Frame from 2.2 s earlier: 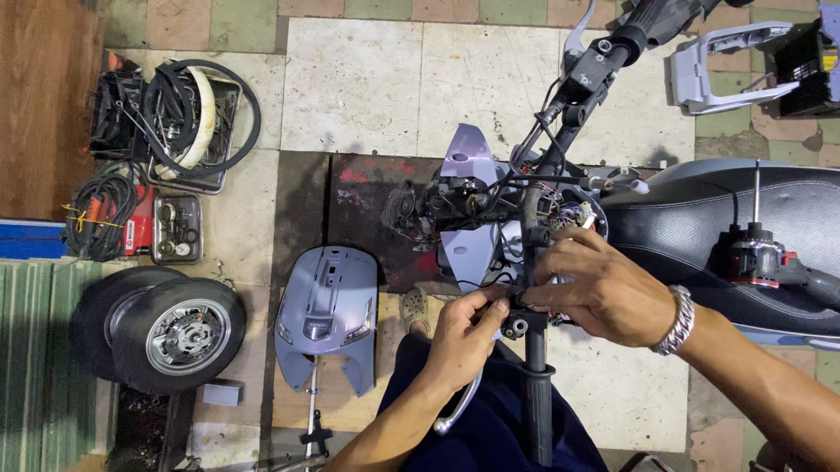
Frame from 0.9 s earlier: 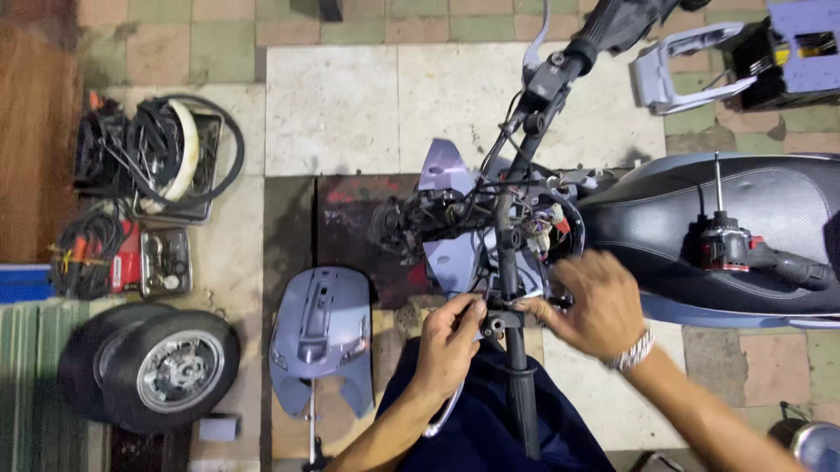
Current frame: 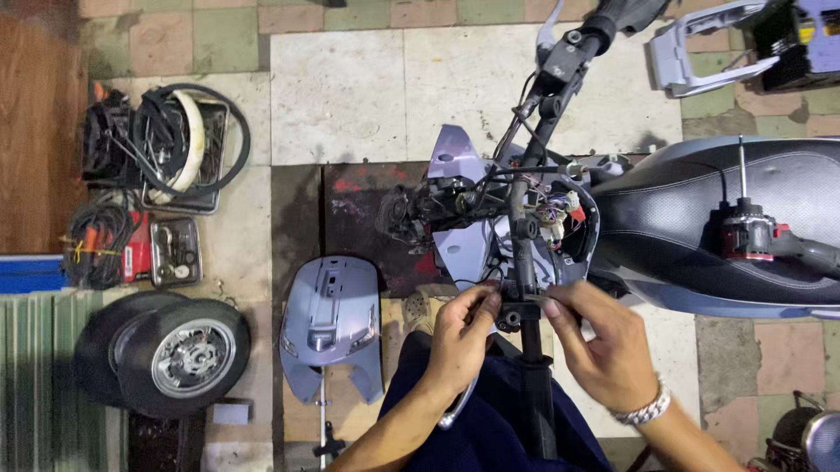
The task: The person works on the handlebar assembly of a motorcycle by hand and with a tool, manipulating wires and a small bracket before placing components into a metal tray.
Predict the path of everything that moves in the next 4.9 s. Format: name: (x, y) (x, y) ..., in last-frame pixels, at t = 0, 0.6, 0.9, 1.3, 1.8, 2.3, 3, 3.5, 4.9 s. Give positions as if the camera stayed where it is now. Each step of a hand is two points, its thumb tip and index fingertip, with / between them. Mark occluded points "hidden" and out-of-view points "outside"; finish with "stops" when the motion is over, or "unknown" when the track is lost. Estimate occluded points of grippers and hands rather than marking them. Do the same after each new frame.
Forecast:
silver L-shaped hex key: (547, 302) (557, 208) (550, 204) (538, 253) (524, 315) (551, 283) (550, 271) (526, 218) (550, 305)
black handlebar with grips and brake levers: (517, 202) (511, 197) (510, 192) (514, 200) (497, 199) (514, 198) (505, 200) stops
left hand: (495, 295)/(502, 303) (493, 292)/(501, 290) (492, 291)/(501, 294) (491, 290)/(502, 296) (477, 292)/(489, 300) (487, 299)/(496, 303) (479, 294)/(492, 309) stops
right hand: (540, 310)/(538, 301) (544, 301)/(517, 287) (545, 291)/(513, 281) (530, 290)/(552, 250) (531, 354)/(548, 318) (551, 288)/(551, 287) (552, 297)/(535, 288) (561, 285)/(529, 290) (549, 313)/(537, 307)

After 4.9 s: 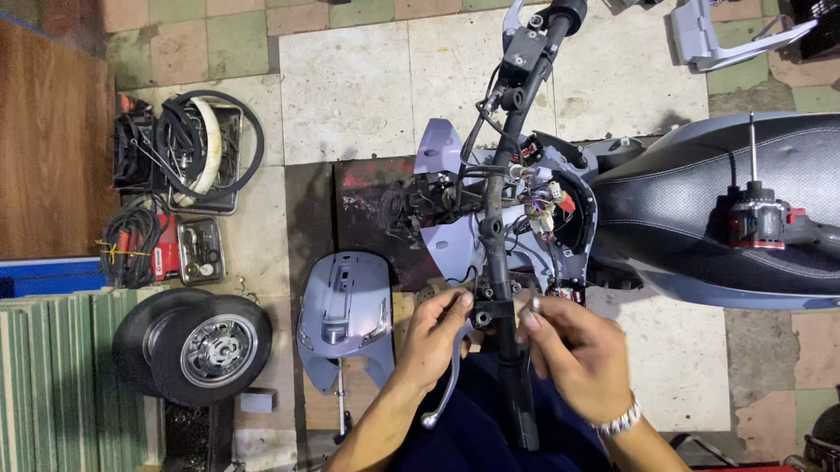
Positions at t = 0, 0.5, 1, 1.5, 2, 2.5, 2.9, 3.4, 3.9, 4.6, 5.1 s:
silver L-shaped hex key: (535, 305) (556, 272) (526, 257) (529, 288) (542, 322) (526, 324) (526, 320) (514, 310) (511, 277) (576, 235) (515, 303)
right hand: (533, 313)/(523, 307) (572, 281)/(550, 291) (547, 271)/(528, 269) (542, 315)/(537, 291) (531, 312)/(569, 335) (533, 342)/(526, 303) (522, 327)/(527, 305) (528, 310)/(527, 305) (551, 285)/(541, 275) (546, 297)/(524, 287) (518, 294)/(529, 295)

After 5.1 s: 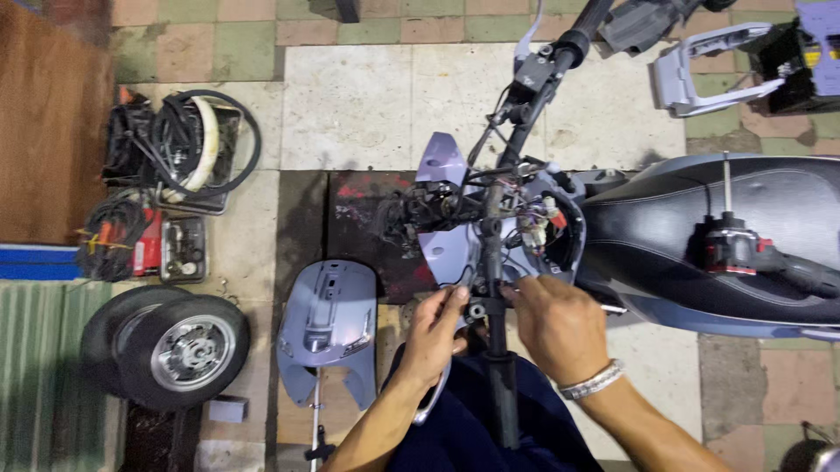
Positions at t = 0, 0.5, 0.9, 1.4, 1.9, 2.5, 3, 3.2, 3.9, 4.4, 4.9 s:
silver L-shaped hex key: (512, 287) (529, 320) hidden hidden hidden (776, 247) (722, 215) (732, 214) (751, 221) stops
lavender handlebar cover with instrument panel: (564, 229) (564, 229) (564, 229) (564, 229) (564, 229) (564, 229) (551, 234) (547, 232) (596, 221) (577, 215) (575, 216)
black wire with white connector: (512, 170) (512, 170) (512, 170) (512, 170) (512, 170) (512, 170) (512, 170) (512, 170) (512, 170) (512, 170) (457, 168)
left hand: (463, 288)/(476, 301) (465, 362)/(451, 355) (387, 373)/(368, 356) (404, 398)/(386, 375) (424, 403)/(420, 377) (663, 437)/(635, 427) (576, 285)/(546, 259) (563, 270)/(536, 249) (613, 306)/(584, 286) (461, 216)/(448, 205) (432, 152)/(429, 153)
right hand: (511, 293)/(522, 295) (526, 320)/(517, 314) (495, 338)/(475, 361) (485, 333)/(474, 360) (525, 341)/(496, 349) (787, 246)/(788, 241) (729, 216)/(727, 210) (742, 216)/(742, 202) (603, 231)/(556, 241) (610, 200)/(566, 194) (606, 203)/(565, 194)

